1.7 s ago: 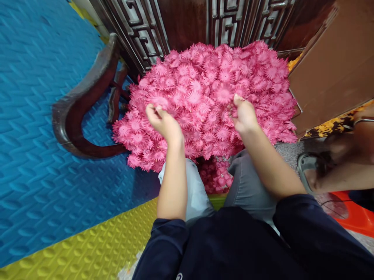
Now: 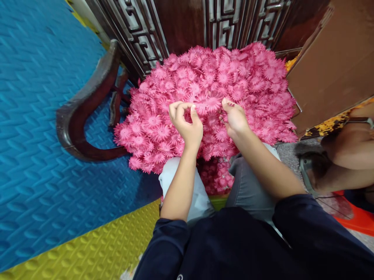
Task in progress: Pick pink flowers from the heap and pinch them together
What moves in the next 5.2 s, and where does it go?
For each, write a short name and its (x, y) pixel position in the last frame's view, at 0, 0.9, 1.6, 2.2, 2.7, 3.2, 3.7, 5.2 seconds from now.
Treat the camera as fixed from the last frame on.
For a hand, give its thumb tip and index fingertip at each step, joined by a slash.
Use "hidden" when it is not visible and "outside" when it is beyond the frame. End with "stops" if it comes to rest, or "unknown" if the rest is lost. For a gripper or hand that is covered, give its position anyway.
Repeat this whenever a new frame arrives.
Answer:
small stack of pink flowers: (213, 103) (206, 104) (215, 105) (208, 106) (208, 111) (206, 109) (206, 107) (212, 103)
left hand: (191, 104)/(192, 110) (208, 106)/(206, 108) (203, 105)/(203, 112) (201, 105)/(197, 104) (206, 108)/(206, 108) (181, 105)/(184, 108) (197, 106)/(195, 106) (180, 105)/(175, 97)
right hand: (220, 96)/(222, 103) (209, 104)/(211, 105) (222, 103)/(222, 103) (213, 100)/(215, 103) (207, 105)/(211, 109) (213, 104)/(216, 107) (213, 103)/(215, 105) (220, 101)/(220, 102)

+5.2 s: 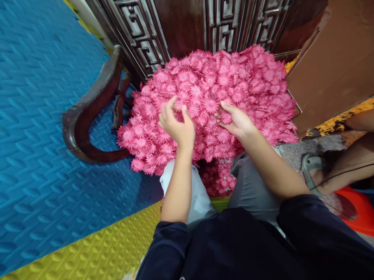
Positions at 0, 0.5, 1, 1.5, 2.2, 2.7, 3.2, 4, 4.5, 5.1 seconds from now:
heap of pink flowers: (209, 104) (209, 104) (209, 104) (209, 104) (209, 104) (205, 105) (198, 103) (202, 103) stops
small stack of pink flowers: (212, 105) (208, 111) (217, 107) (224, 103) hidden hidden hidden hidden hidden hidden
small stack of pink flowers: hidden hidden hidden hidden hidden hidden hidden (225, 116) (212, 113) (210, 108)
left hand: (181, 107)/(176, 100) (207, 111)/(208, 111) (191, 110)/(195, 113) (155, 111)/(160, 109) (164, 158)/(144, 152) (175, 134)/(155, 124) (167, 89)/(144, 73) (165, 122)/(160, 114) (215, 114)/(213, 114) (210, 108)/(209, 110)
right hand: (220, 103)/(220, 104) (209, 109)/(212, 110) unknown

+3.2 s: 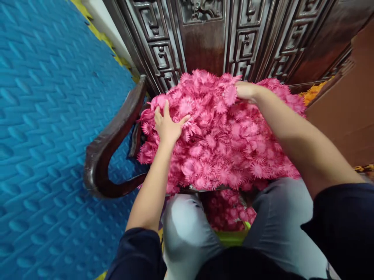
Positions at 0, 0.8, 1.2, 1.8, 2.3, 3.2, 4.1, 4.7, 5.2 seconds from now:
heap of pink flowers: (219, 134) (228, 140) stops
small stack of pink flowers: hidden (253, 157) (238, 152) (237, 147) (237, 143) hidden (237, 148) (235, 144) (249, 138)
left hand: (189, 119)/(168, 103) (187, 156)/(183, 147) (242, 155)/(240, 153) (235, 145)/(234, 147) (233, 144)/(233, 146) (225, 139)/(222, 147) (234, 146)/(235, 147) (215, 142)/(218, 143) unknown

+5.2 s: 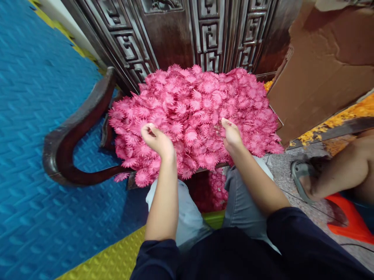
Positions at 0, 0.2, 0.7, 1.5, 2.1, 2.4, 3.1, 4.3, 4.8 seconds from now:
small stack of pink flowers: (215, 121) (204, 124) (204, 130) (220, 118) (202, 128) (202, 130) (199, 129) (197, 127) (201, 120)
right hand: (219, 120)/(220, 122) (210, 122)/(213, 123) (204, 127)/(206, 128) (223, 119)/(223, 121) (202, 123)/(204, 126) (204, 123)/(206, 126) (199, 126)/(202, 127) (202, 125)/(201, 127) (207, 121)/(209, 122)

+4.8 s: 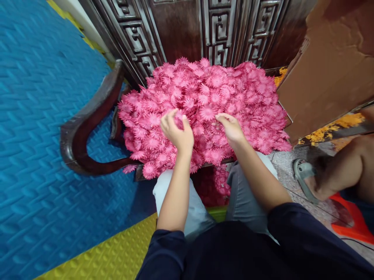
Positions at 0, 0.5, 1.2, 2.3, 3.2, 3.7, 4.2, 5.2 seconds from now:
small stack of pink flowers: (208, 114) (206, 122) (206, 123) (207, 121) (208, 121) (224, 110) (209, 122) (209, 122)
left hand: (183, 117)/(180, 113) (204, 121)/(207, 123) (204, 121)/(206, 124) (204, 121)/(204, 125) (207, 119)/(205, 124) (174, 113)/(174, 118) (210, 121)/(208, 124) (205, 120)/(205, 122)
right hand: (214, 115)/(216, 116) (207, 121)/(208, 121) (209, 122)/(209, 122) (209, 120)/(210, 120) (209, 120)/(211, 120) (227, 112)/(229, 111) (208, 121)/(211, 123) (211, 119)/(211, 120)

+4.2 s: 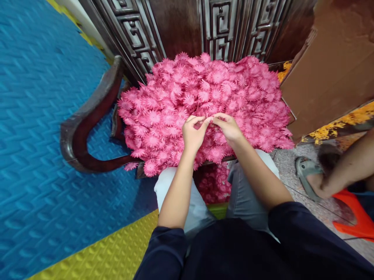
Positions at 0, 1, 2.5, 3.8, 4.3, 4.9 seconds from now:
left hand: (210, 118)/(209, 121) (205, 117)/(205, 119) (196, 114)/(195, 117) (205, 119)/(208, 120) (184, 112)/(180, 111) (213, 121)/(209, 117)
right hand: (208, 118)/(211, 120) (211, 116)/(212, 117) (214, 115)/(216, 116) (213, 116)/(212, 117) (219, 113)/(221, 114) (211, 118)/(211, 118)

